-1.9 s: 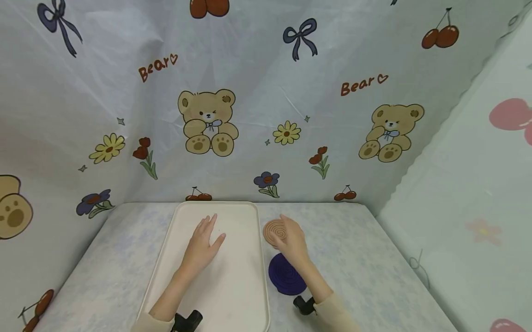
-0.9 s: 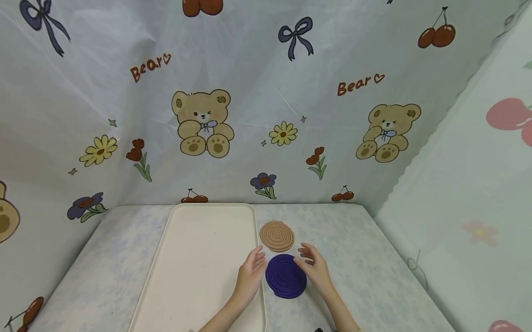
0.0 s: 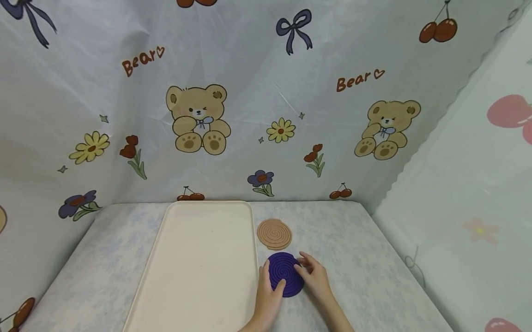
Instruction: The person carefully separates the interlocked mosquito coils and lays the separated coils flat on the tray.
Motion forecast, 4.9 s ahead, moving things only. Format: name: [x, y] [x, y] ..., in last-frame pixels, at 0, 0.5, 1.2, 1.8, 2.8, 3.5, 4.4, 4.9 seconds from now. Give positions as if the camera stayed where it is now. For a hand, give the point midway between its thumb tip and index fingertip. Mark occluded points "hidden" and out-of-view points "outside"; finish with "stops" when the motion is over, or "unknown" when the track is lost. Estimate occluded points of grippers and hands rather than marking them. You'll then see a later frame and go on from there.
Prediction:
purple mosquito coil: [285, 274] [288, 273] [281, 266] [257, 241] [223, 229] [222, 226] stops
purple mosquito coil: [285, 274] [288, 273] [281, 266] [258, 241] [224, 229] [223, 226] [224, 224] [225, 222]
left hand: [279, 271] [276, 269] [267, 258] [240, 235] [203, 224] [201, 223] stops
right hand: [301, 260] [303, 260] [303, 251] [280, 230] [249, 219] [251, 218] stops

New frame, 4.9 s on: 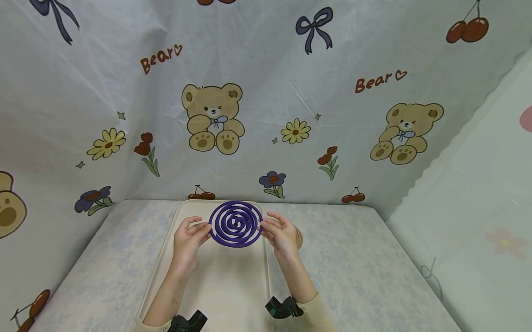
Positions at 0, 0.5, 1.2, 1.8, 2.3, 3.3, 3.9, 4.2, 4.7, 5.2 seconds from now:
purple mosquito coil: [234, 225] [228, 223] [213, 222] [204, 227] [200, 231] stops
left hand: [209, 223] [205, 223] [195, 227] [188, 233] [184, 235] [181, 221] [183, 215] [180, 215] [181, 216] [185, 218]
right hand: [267, 218] [268, 218] [270, 219] [268, 221] [268, 221] [266, 226] [259, 228] [259, 228] [261, 227] [269, 226]

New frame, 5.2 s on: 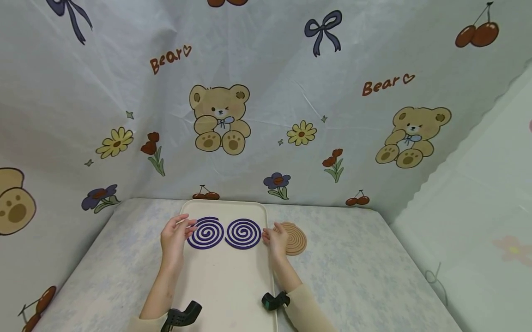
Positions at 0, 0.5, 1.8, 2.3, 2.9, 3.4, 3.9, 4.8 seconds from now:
tan mosquito coil: [293, 239] [293, 239] [293, 239] [303, 240] [304, 238] [301, 238] [298, 238] [269, 254]
tan mosquito coil: [293, 239] [293, 239] [293, 239] [303, 240] [304, 238] [301, 238] [298, 238] [269, 254]
left hand: [191, 217] [217, 222] [286, 232] [291, 230] [283, 234] [278, 233] [268, 226] [236, 242]
right hand: [273, 227] [287, 224] [311, 235] [311, 235] [316, 235] [315, 233] [310, 231] [283, 242]

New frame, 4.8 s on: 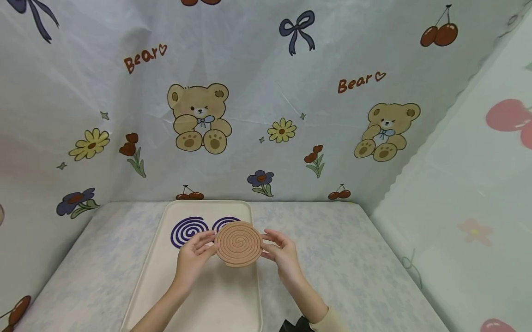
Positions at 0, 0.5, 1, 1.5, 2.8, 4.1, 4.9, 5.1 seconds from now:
tan mosquito coil: [239, 243] [224, 257] [222, 262] [220, 265] [218, 267] [193, 262] [179, 272] [181, 271]
tan mosquito coil: [239, 243] [224, 257] [222, 262] [222, 262] [220, 262] [228, 256] stops
left hand: [219, 240] [201, 253] [197, 257] [193, 262] [188, 264] [165, 266] [157, 270] [162, 264]
right hand: [266, 237] [253, 244] [249, 247] [249, 248] [248, 251] [255, 247] stops

